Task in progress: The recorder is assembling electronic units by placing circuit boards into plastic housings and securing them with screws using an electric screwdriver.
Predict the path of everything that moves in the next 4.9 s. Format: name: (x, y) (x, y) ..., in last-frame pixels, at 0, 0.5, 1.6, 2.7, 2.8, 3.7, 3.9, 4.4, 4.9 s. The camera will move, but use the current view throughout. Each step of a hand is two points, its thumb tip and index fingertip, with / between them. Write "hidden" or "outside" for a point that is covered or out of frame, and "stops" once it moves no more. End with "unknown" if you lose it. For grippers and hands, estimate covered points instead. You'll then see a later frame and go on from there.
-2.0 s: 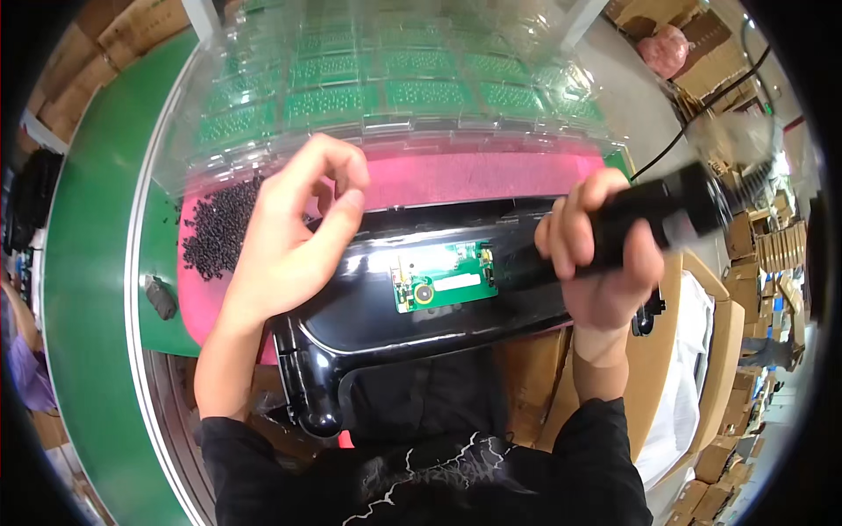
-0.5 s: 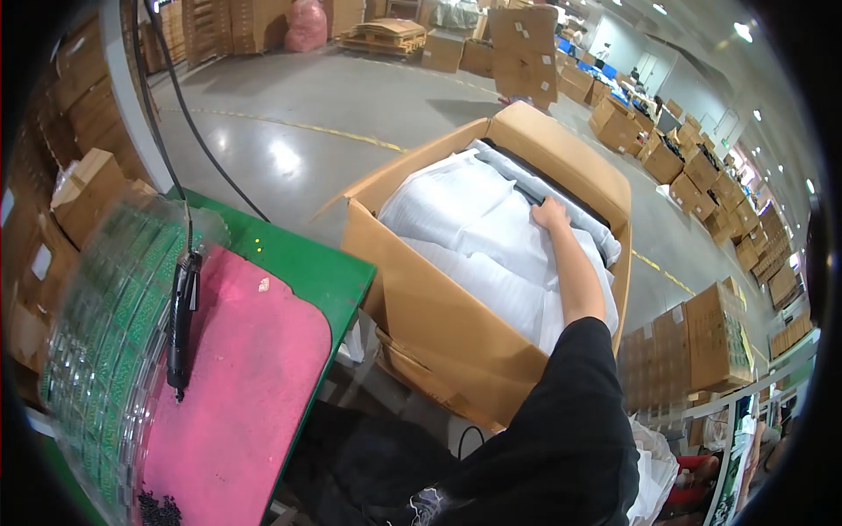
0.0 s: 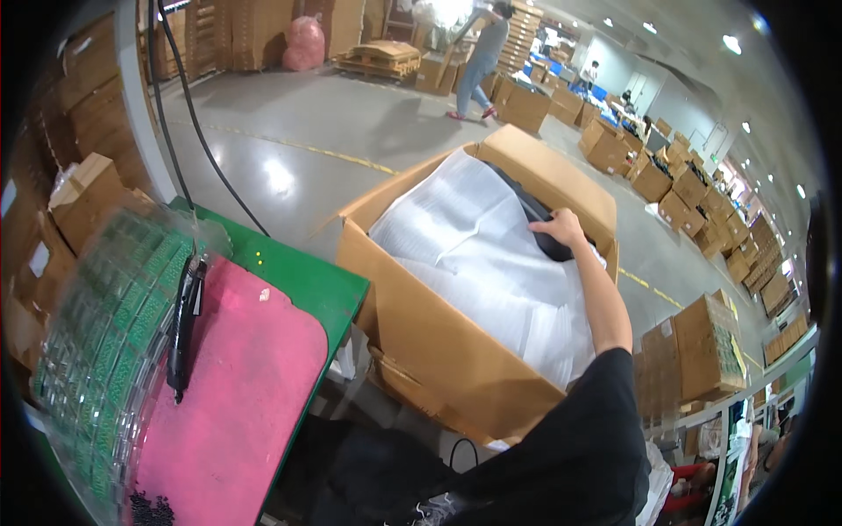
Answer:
black plastic housing: (537, 221) (535, 192) (361, 274) (266, 426) (271, 425) (255, 438) stops
green circuit board: hidden hidden hidden (35, 378) (36, 377) (106, 451) (129, 472) (180, 489) (198, 465)
right hand: (532, 227)/(551, 227) (550, 198)/(565, 200) (441, 194)/(379, 142) (55, 387)/(45, 366) (52, 385)/(45, 366) (125, 414)/(99, 419) (149, 415)/(128, 416) (255, 469)/(199, 426) (258, 440)/(213, 414)

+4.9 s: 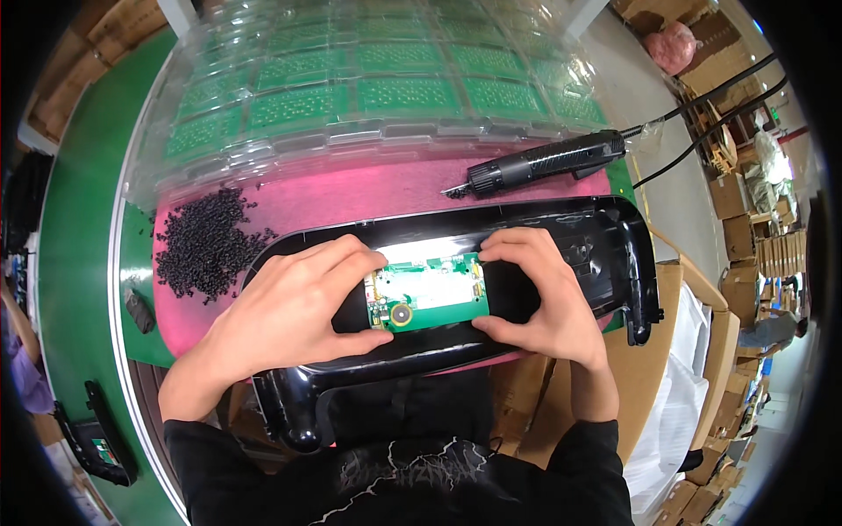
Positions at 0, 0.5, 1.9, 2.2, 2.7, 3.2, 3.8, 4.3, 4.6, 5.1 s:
black electric screwdriver: (543, 162) (543, 162) (551, 165) (552, 145) (534, 232) (532, 380) (615, 288) (651, 296) (623, 245) (603, 200)
left hand: (373, 336)/(379, 269) (375, 335)/(377, 262) (265, 243)/(266, 212) (265, 236)/(270, 221) (345, 258)/(348, 239) (361, 295)/(355, 276) (356, 295)/(349, 266) (376, 308)/(375, 292) (379, 322)/(384, 303) (378, 316)/(377, 301)
right hand: (485, 322)/(489, 258) (484, 316)/(482, 255) (607, 145)/(612, 122) (580, 111)/(596, 77) (691, 171)/(630, 129) (748, 378)/(722, 292) (599, 302)/(591, 217) (661, 280)/(623, 224) (592, 227)/(576, 198) (547, 204)/(535, 179)

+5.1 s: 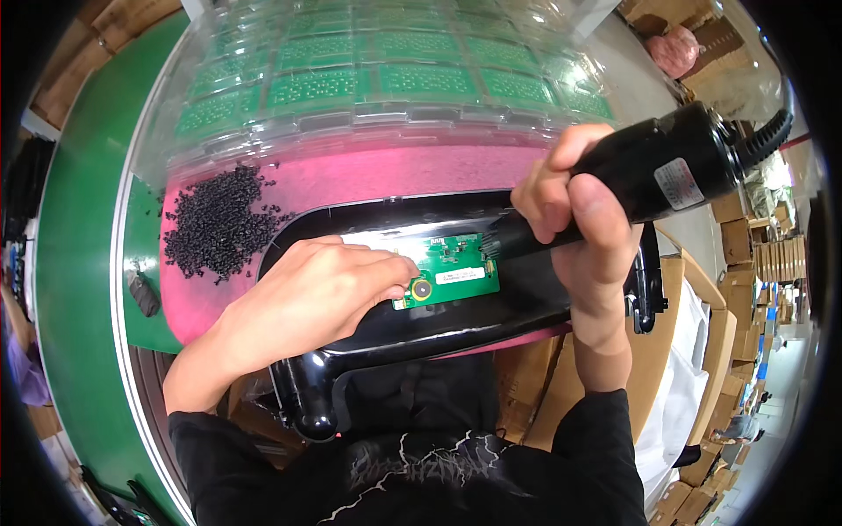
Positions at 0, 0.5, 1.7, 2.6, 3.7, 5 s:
black electric screwdriver: (625, 178) (616, 294) (565, 177) (616, 261) (582, 249) (640, 268)
left hand: (397, 297)/(395, 283) (400, 293)/(403, 274) (389, 246)/(380, 230) (405, 295)/(404, 269) (395, 253)/(391, 237) (394, 311)/(403, 268)
right hand: (575, 181)/(559, 161) (711, 388)/(690, 283) (439, 234)/(444, 190) (722, 329)/(675, 253) (441, 371)/(447, 272) (645, 292)/(622, 236)

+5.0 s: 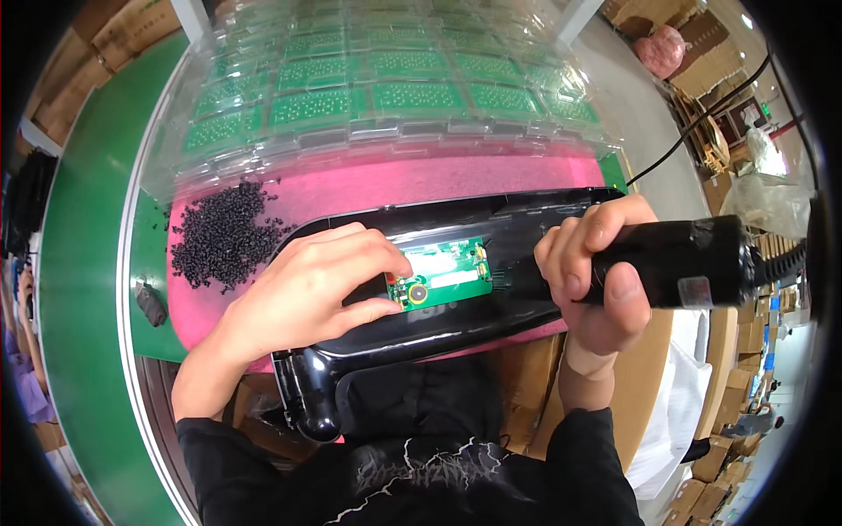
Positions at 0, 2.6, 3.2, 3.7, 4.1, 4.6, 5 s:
black electric screwdriver: (631, 263) (549, 154) stops
black plastic housing: (447, 292) (71, 344) hidden hidden hidden hidden hidden
green circuit board: (441, 275) (72, 375) (108, 493) stops
clear plastic tray: (375, 72) (375, 72) (364, 55) outside hidden hidden outside
left hand: (393, 314)/(400, 272) (79, 396)/(82, 375) (166, 408)/(132, 312) (241, 318)/(223, 300) (354, 342)/(357, 332) (537, 349)/(541, 359) (531, 333)/(537, 339)
right hand: (624, 272)/(601, 225) outside/(603, 525) (511, 131)/(510, 102) outside unknown

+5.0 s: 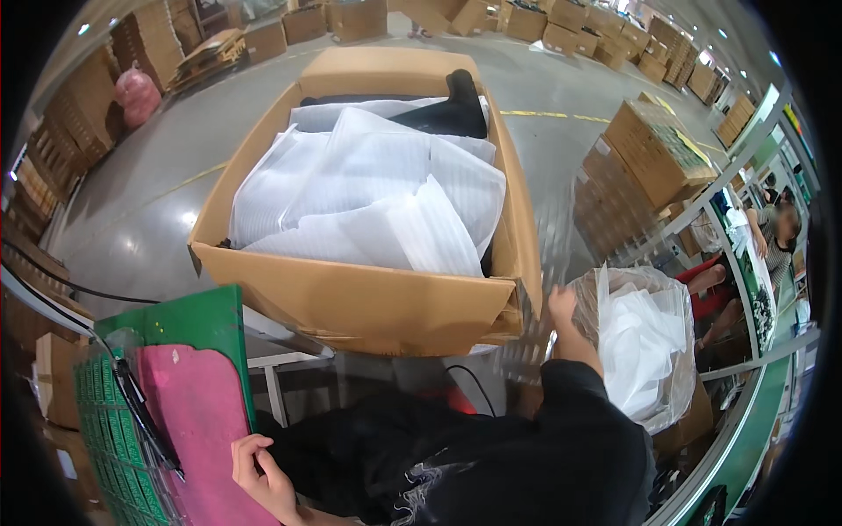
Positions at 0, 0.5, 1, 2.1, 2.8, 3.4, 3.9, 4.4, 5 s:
black plastic housing: (442, 113) (442, 113) (459, 102) outside (233, 488) (234, 502) (238, 495) stops
green circuit board: hidden hidden hidden outside outside (154, 507) outside outside outside
left hand: (258, 455)/(262, 449) outside outside (458, 519)/(436, 492) (233, 523)/(220, 520) outside outside outside outside
right hand: (546, 286)/(551, 290) (586, 201)/(591, 201) (414, 126)/(415, 118) (340, 9)/(342, 11) (266, 486)/(298, 489) (138, 486)/(132, 490) (153, 507)/outside (183, 487)/(175, 480) (260, 490)/(216, 486)

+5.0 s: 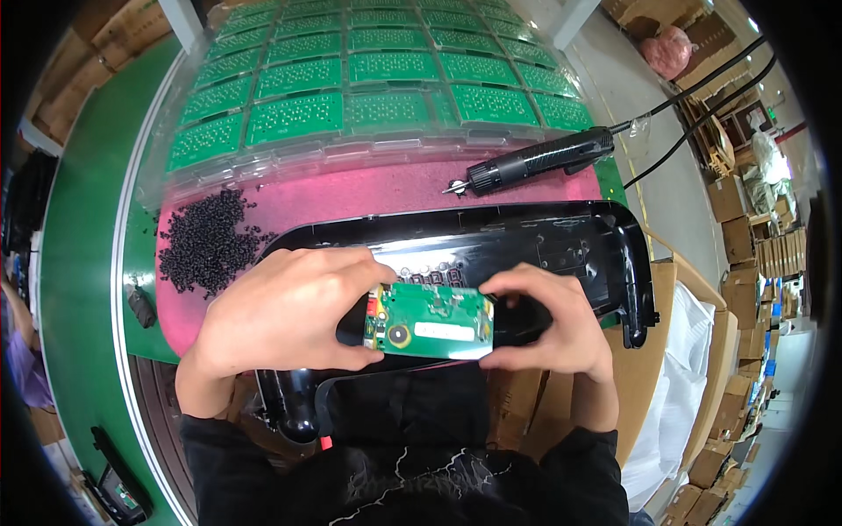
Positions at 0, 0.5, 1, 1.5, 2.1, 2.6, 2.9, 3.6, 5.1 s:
black electric screwdriver: (539, 160) (539, 160) (539, 160) (539, 160) (539, 160) (544, 135) (526, 103) (641, 208) (613, 309)
green circuit board: (430, 321) (425, 305) (427, 278) (427, 278) (420, 284) (407, 303) stops
left hand: (367, 351)/(387, 281) (370, 350)/(376, 281) (372, 328)/(378, 259) (370, 329)/(378, 263) (364, 329)/(372, 261) (250, 235)/(251, 202) (246, 218)/(251, 212) (250, 214)/(250, 203) (411, 295)/(406, 247)
right hand: (488, 361)/(487, 287) (486, 334)/(477, 270) (481, 307)/(473, 246) (479, 309)/(472, 248) (519, 283)/(524, 211) (585, 101)/(617, 90) (525, 60)/(512, 53) (769, 195)/(706, 110) (770, 359)/(733, 265)

